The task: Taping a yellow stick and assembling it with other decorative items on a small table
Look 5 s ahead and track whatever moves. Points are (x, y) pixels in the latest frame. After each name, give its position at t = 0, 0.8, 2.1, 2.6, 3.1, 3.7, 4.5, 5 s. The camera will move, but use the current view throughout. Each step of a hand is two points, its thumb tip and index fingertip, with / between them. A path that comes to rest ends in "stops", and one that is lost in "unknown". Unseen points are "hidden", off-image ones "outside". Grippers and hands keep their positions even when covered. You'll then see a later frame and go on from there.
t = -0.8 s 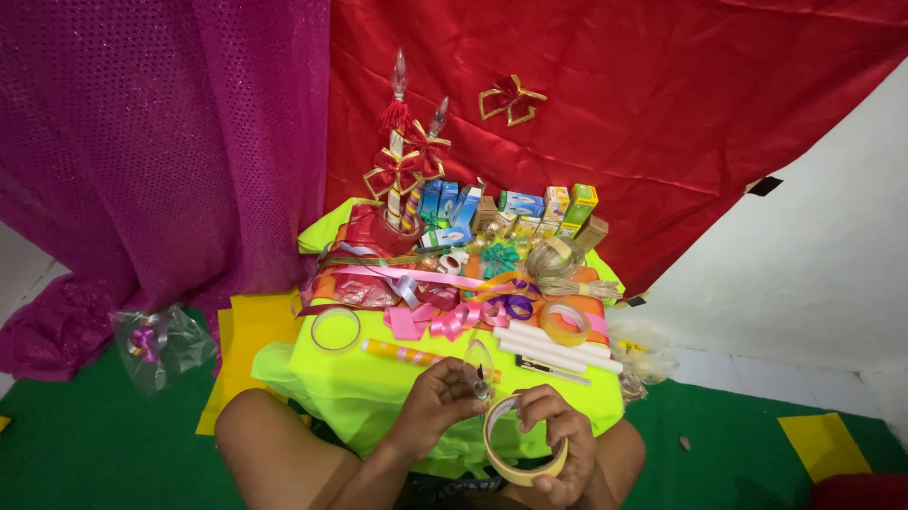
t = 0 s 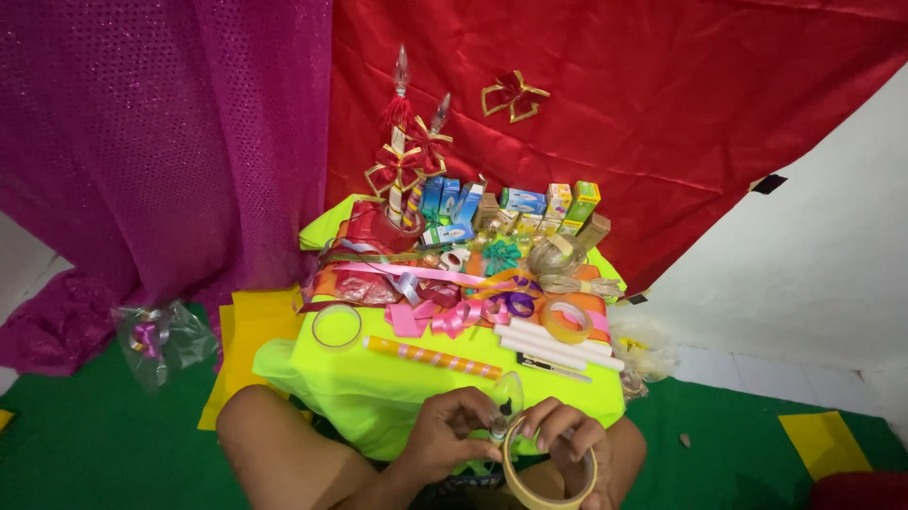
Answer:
yellow masking tape roll: (549, 465) (548, 426) (522, 408) (541, 388) stops
clear candle bulb with wire: (505, 405) (502, 379) (464, 369) (481, 364) stops
left hand: (501, 454)/(489, 423) (503, 422)/(490, 390) (479, 395)/(459, 386) (489, 389)/(470, 380) (488, 385)/(468, 374) (495, 391)/(474, 377) (499, 399)/(474, 380) (501, 400)/(485, 396)
right hand: (586, 490)/(569, 458) (583, 441)/(564, 426) (532, 424)/(540, 383) (578, 384)/(546, 354) (570, 385)/(548, 354) (564, 392)/(543, 357) (562, 401)/(544, 364) (560, 393)/(546, 361)

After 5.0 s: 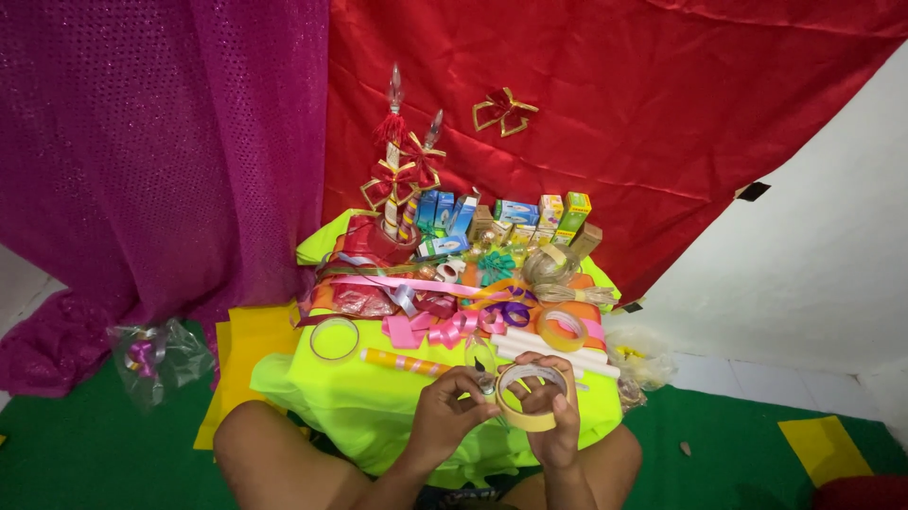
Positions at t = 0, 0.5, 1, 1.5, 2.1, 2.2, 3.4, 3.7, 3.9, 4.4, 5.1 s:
yellow masking tape roll: (531, 397) (533, 398) (531, 401) (535, 412) (540, 422) (540, 422) (532, 425) (529, 427) (525, 420) (521, 390) (522, 408)
clear candle bulb with wire: (481, 367) (485, 368) (474, 370) (475, 368) (483, 366) (483, 367) (481, 367) (477, 372) (470, 379) (468, 367) (472, 442)
left hand: (497, 407)/(481, 402) (490, 398)/(478, 391) (486, 396)/(457, 396) (485, 395)/(450, 390) (488, 397)/(456, 391) (488, 396)/(457, 390) (488, 397)/(455, 391) (492, 406)/(467, 388) (491, 407)/(490, 389) (486, 395)/(470, 390) (482, 409)/(489, 406)
right hand: (554, 396)/(539, 366) (556, 398)/(544, 366) (544, 402)/(545, 371) (561, 418)/(548, 371) (571, 427)/(549, 374) (570, 427)/(549, 374) (559, 430)/(544, 383) (557, 431)/(539, 384) (559, 414)/(531, 378) (547, 358)/(520, 359) (537, 412)/(518, 397)

